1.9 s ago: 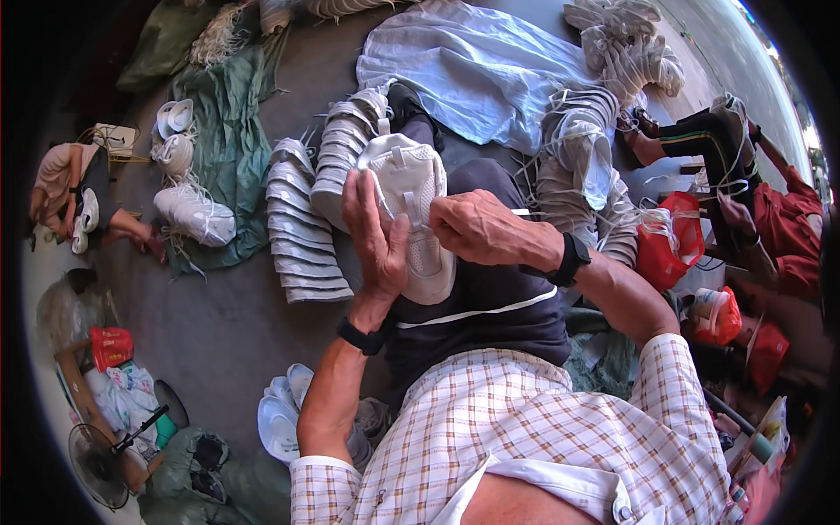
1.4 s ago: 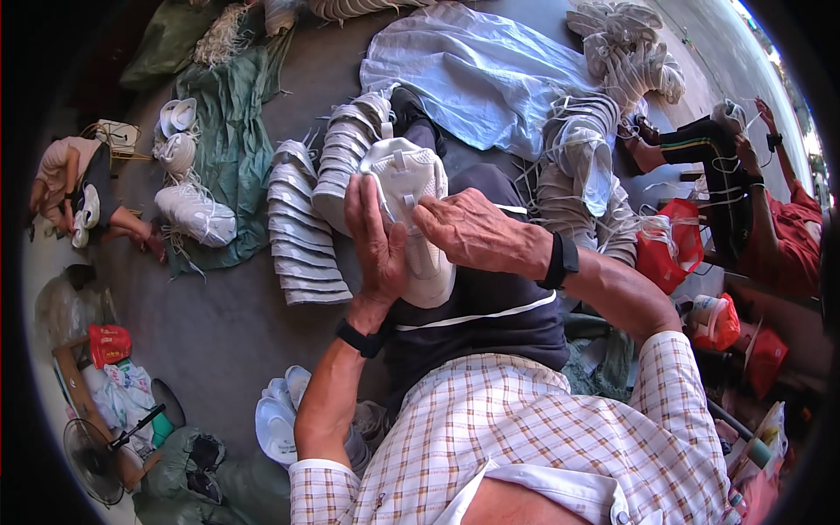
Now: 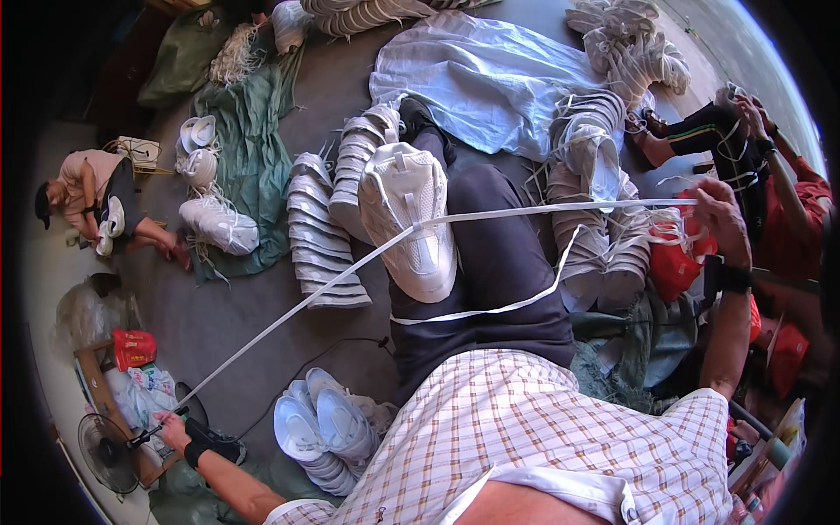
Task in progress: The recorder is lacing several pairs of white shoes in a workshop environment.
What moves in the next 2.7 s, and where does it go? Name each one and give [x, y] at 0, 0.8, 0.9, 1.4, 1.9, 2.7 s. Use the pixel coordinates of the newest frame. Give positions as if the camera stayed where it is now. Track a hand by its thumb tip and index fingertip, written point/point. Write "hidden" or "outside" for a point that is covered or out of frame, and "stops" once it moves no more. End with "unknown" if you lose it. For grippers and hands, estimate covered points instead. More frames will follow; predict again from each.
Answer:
left hand: [157, 410]/[156, 403] [204, 334]/[207, 326] [233, 287]/[245, 281] [439, 257]/[462, 254] [443, 257]/[464, 268] [470, 278]/[482, 285]
right hand: [701, 191]/[696, 194] [754, 227]/[747, 216] [682, 220]/[674, 212] [437, 266]/[439, 259] [477, 272]/[469, 263] [475, 265]/[466, 262]

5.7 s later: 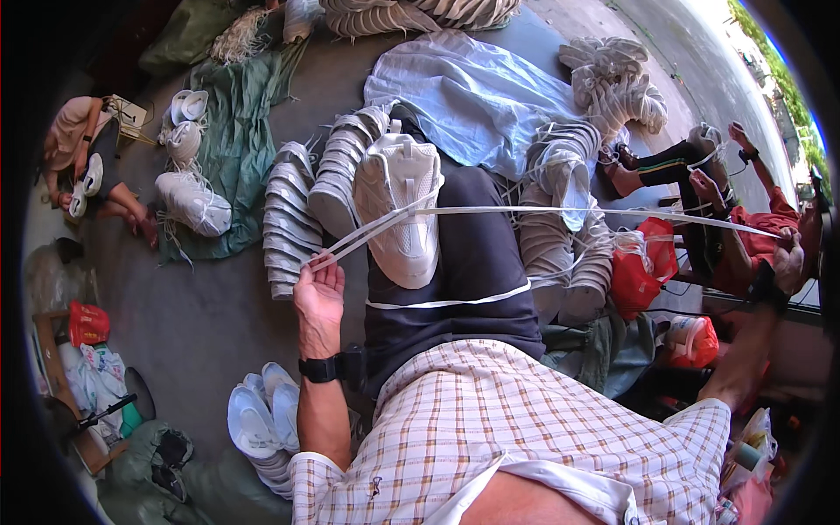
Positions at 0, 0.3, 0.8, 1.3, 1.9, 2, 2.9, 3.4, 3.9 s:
white sneaker: [399, 210] [399, 210] [399, 210] [399, 210] [413, 206] [413, 205] [425, 206] stops
white flat shoelace: [415, 211] [432, 208] [429, 209] [409, 213] [430, 214] [430, 214] [439, 207] [437, 213] [426, 209]
left hand: [300, 264]/[313, 255] [317, 252]/[332, 244] [300, 259]/[314, 250] [278, 305]/[267, 300] [423, 207]/[371, 173] [424, 207]/[372, 172] [429, 206]/[440, 185] [429, 212]/[430, 192] [424, 211]/[416, 195]
right hand: [797, 217]/[791, 209] [796, 273]/[791, 270] [771, 270]/[768, 269] [621, 183]/[616, 181] [451, 223]/[456, 222] [450, 223]/[455, 223] [451, 210]/[444, 195] [449, 217]/[446, 205] [447, 215]/[443, 211]

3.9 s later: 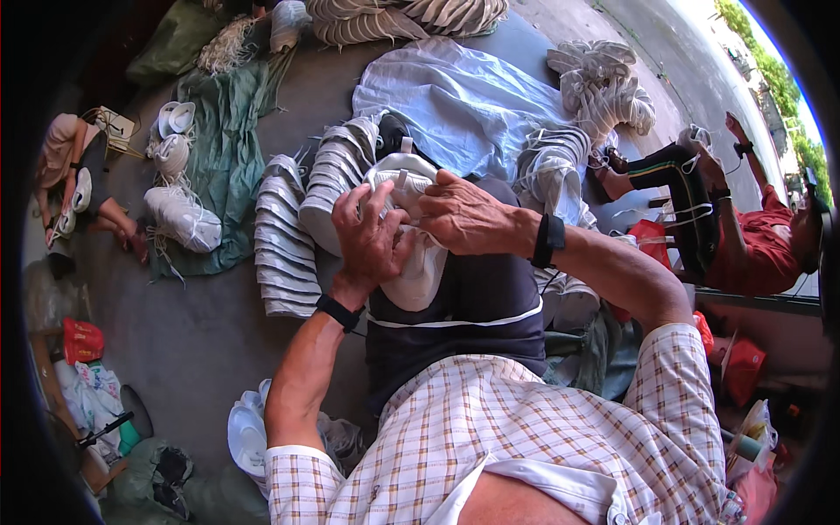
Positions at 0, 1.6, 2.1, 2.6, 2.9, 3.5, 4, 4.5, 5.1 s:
white flat shoelace: [412, 228] hidden hidden [413, 227] [404, 234] [400, 240] [394, 241] [400, 236] [403, 237]
left hand: [410, 230]/[401, 214] [406, 242]/[404, 236] [411, 240]/[412, 226] [365, 244]/[353, 232] [350, 251]/[372, 257] [195, 360]/[200, 349] [156, 450]/[157, 454] [250, 287]/[261, 283] [395, 273]/[405, 287]

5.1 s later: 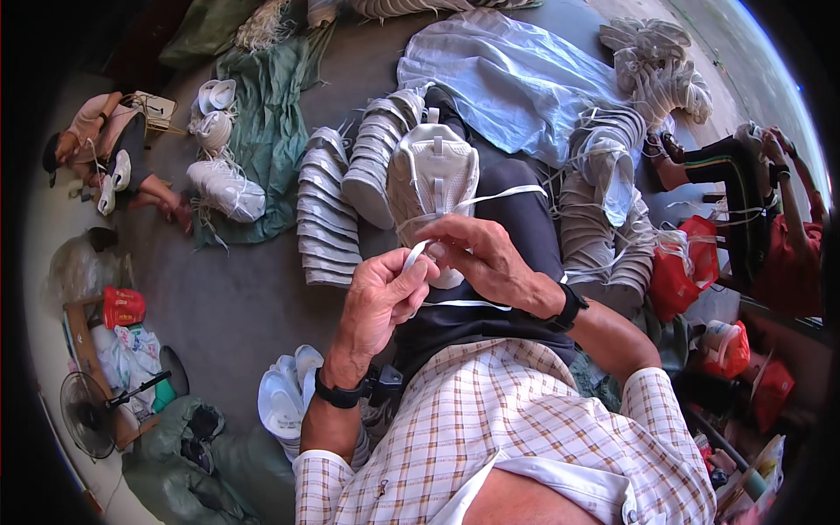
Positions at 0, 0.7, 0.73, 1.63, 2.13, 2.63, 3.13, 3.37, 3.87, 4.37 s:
white flat shoelace: [430, 220] [424, 222] [423, 222] [428, 220] [429, 217] [421, 220] [414, 223] [414, 224] [422, 221] [447, 207]
left hand: [418, 259]/[430, 273] [415, 245]/[413, 249] [413, 241]/[412, 247] [411, 228]/[414, 240] [411, 211]/[415, 194] [410, 235]/[405, 214] [411, 232]/[406, 220] [414, 230]/[409, 217] [418, 229]/[413, 216] [423, 225]/[418, 215]
right hand: [436, 250]/[427, 237] [442, 244]/[436, 226] [444, 242]/[436, 220] [453, 249]/[434, 224] [452, 247]/[433, 223] [432, 217]/[423, 213] [424, 219]/[418, 218] [427, 219]/[425, 217] [435, 226]/[433, 214] [693, 83]/[695, 85]

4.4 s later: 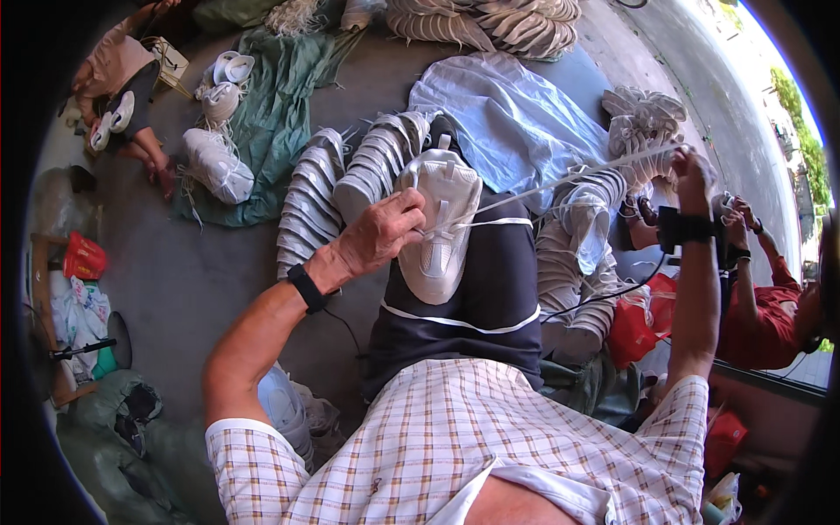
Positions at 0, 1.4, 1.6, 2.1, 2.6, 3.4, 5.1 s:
white flat shoelace: [446, 227] [443, 232] [441, 231] [455, 225] [474, 238] [431, 229] [431, 229]
left hand: [424, 238]/[424, 227] [440, 258]/[405, 232] [436, 259]/[404, 234] [462, 245]/[467, 235] [473, 230]/[467, 225] [240, 212]/[250, 214] [306, 221]/[311, 215]
right hand: [685, 155]/[686, 157] [770, 183]/[772, 175] [773, 199]/[776, 188] [786, 228]/[791, 215] [790, 239]/[787, 229] [732, 223]/[729, 216] [459, 234]/[460, 233]

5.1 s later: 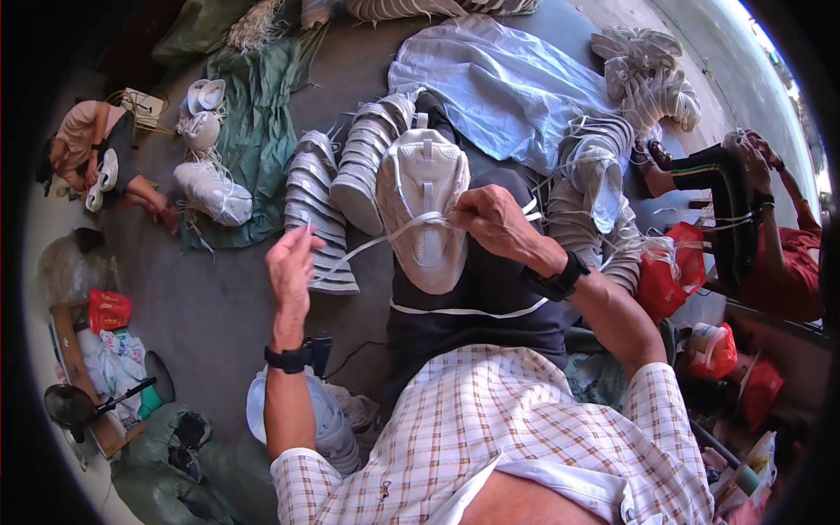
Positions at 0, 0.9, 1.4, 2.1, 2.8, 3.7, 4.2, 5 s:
white sneaker: [425, 210] [429, 208] [432, 206] [441, 216] [442, 217] [437, 215] stops
white flat shoelace: [429, 218] [431, 217] [435, 214] [443, 225] [448, 226] [420, 225] [442, 218] [445, 217]
left hand: [301, 234]/[306, 227] [402, 228]/[402, 228] [399, 220]/[400, 212] [423, 228]/[414, 217] [440, 186]/[434, 191] [421, 161]/[429, 170] [424, 163]/[432, 173] [423, 214]/[399, 210]
right hand: [458, 219]/[461, 217] [461, 219]/[464, 220] [463, 223]/[463, 208] [466, 224]/[470, 217] [462, 187]/[464, 187] [435, 217]/[434, 212] [680, 132]/[676, 133] [727, 168]/[723, 174]

